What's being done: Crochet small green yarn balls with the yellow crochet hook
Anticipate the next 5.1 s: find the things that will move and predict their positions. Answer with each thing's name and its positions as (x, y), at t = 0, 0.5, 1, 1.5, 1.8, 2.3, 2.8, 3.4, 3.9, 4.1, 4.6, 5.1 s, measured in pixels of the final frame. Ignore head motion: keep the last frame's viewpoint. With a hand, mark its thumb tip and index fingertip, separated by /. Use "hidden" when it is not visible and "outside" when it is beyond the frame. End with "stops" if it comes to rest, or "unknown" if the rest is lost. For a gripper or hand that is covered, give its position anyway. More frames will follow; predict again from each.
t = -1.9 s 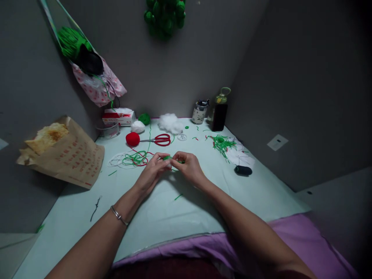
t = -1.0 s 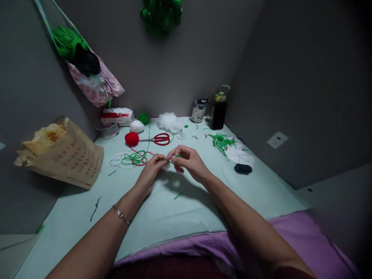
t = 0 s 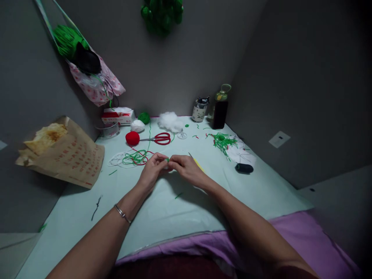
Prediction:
left hand: (171, 160)/(166, 159) (167, 159)/(161, 156) (172, 161)/(169, 155) (168, 157)/(169, 151) (168, 155)/(168, 154) (165, 155)/(164, 155) (170, 158)/(166, 155) (169, 156)/(165, 155) (162, 153)/(163, 151) (165, 155)/(165, 155) (166, 154)/(165, 154) (168, 158)/(164, 156)

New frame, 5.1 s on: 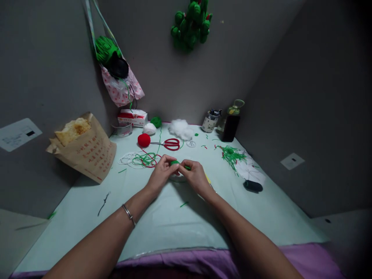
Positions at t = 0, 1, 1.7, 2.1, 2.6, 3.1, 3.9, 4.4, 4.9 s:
right hand: (178, 165)/(180, 174) (179, 166)/(180, 174) (180, 163)/(183, 173) (176, 169)/(175, 175) (179, 163)/(181, 173) (175, 171)/(176, 174) (173, 175)/(171, 176) (181, 162)/(181, 171) (174, 170)/(170, 170)

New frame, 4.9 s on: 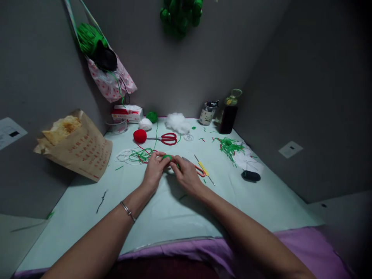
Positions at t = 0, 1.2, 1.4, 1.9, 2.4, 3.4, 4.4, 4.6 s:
small green crocheted ball: (167, 157) (168, 153) (169, 153) (171, 154) (170, 156) (163, 148) (169, 160) (169, 160)
yellow crochet hook: (203, 168) (200, 163) (189, 168) (188, 169) (185, 166) (190, 191) (185, 167) (184, 164)
loose green yarn strand: (141, 156) (141, 156) (141, 156) (141, 156) (141, 156) (165, 171) (176, 182) (175, 179)
left hand: (170, 154)/(168, 154) (172, 155)/(170, 148) (174, 156)/(172, 148) (174, 157)/(173, 149) (173, 158)/(174, 154) (163, 149)/(163, 144) (172, 163)/(172, 159) (173, 162)/(171, 159)
right hand: (171, 164)/(167, 165) (191, 152)/(187, 155) (179, 159)/(175, 164) (177, 160)/(175, 167) (174, 163)/(175, 168) (176, 176)/(168, 185) (174, 168)/(175, 173) (173, 165)/(176, 169)

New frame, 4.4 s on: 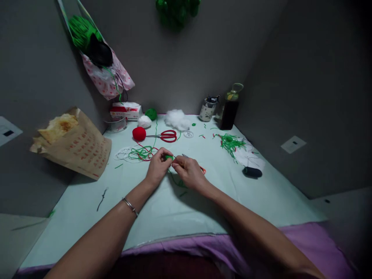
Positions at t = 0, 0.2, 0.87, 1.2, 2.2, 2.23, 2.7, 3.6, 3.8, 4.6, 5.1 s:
small green crocheted ball: (169, 158) (168, 158) (174, 161) (174, 158) (129, 137) (129, 137) (166, 152) (157, 147) (162, 149) (173, 157) (173, 158)
yellow crochet hook: (184, 165) (184, 162) (190, 166) (194, 165) (242, 142) (241, 142) (194, 156) (196, 163) (209, 155) (211, 146) (210, 147)
loose green yarn strand: (176, 180) (175, 177) (186, 181) (189, 178) (179, 146) (178, 146) (177, 154) (174, 159) (180, 161) (181, 168) (179, 168)
left hand: (172, 161)/(171, 157) (172, 159)/(171, 157) (176, 158)/(173, 157) (179, 161)/(178, 156) (138, 136)/(131, 135) (137, 137)/(131, 135) (170, 154)/(168, 150) (163, 148)/(160, 144) (168, 148)/(163, 146) (181, 159)/(174, 155) (181, 159)/(173, 155)
right hand: (173, 166)/(175, 170) (172, 163)/(175, 167) (178, 158)/(179, 163) (182, 154)/(183, 159) (239, 124)/(230, 131) (246, 121)/(236, 129) (180, 155)/(179, 143) (189, 157)/(180, 167) (210, 132)/(195, 148) (206, 144)/(205, 143) (203, 143)/(203, 149)

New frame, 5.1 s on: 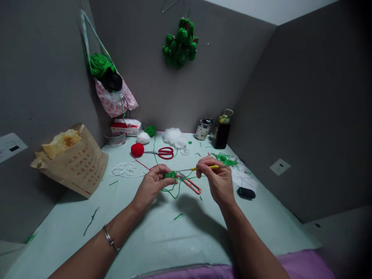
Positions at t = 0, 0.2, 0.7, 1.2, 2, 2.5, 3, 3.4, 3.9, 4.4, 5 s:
small green crocheted ball: (170, 176) (170, 176) (171, 178) (173, 178) (176, 177) (183, 178) (192, 191) (189, 191) (182, 191) (183, 198) (185, 201)
yellow crochet hook: (205, 167) (203, 167) (203, 168) (192, 171) (191, 175) (200, 175) (216, 194) (211, 198) (204, 196) (216, 207) (220, 200)
loose green yarn strand: (175, 187) (175, 187) (175, 188) (174, 189) (170, 193) (170, 177) (168, 175) (163, 172) stops
left hand: (177, 178)/(171, 173) (177, 178)/(170, 173) (179, 180)/(171, 176) (180, 181)/(174, 175) (181, 177)/(177, 175) (157, 159)/(151, 187) (174, 187)/(175, 188) (186, 195)/(182, 166) (182, 195)/(180, 167) (187, 203)/(173, 162) (189, 207)/(180, 166)
right hand: (198, 164)/(199, 169) (197, 164)/(198, 169) (196, 164)/(197, 169) (186, 170)/(177, 171) (178, 177)/(176, 173) (185, 177)/(185, 172) (197, 184)/(194, 182) (194, 183)/(189, 179) (189, 184)/(184, 180) (199, 194)/(194, 189) (206, 192)/(201, 189)

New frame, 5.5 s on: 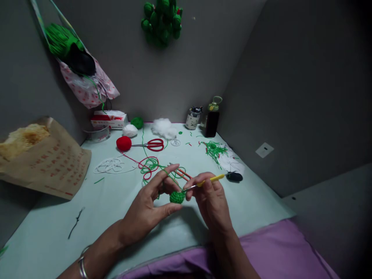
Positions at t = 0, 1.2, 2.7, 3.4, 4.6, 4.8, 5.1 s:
yellow crochet hook: (210, 180) (221, 190) (216, 211) (213, 195) (218, 200) (222, 186) (212, 193)
left hand: (182, 204)/(178, 165) (180, 205)/(181, 170) (177, 193)/(175, 162) (179, 198)/(181, 166) (175, 193)/(179, 164) (174, 195)/(182, 167) (185, 210)/(183, 169)
right hand: (206, 178)/(195, 183) (203, 190)/(192, 193) (192, 198)/(183, 192) (192, 189)/(185, 188) (194, 190)/(187, 186) (206, 186)/(201, 185) (193, 192)/(188, 191)

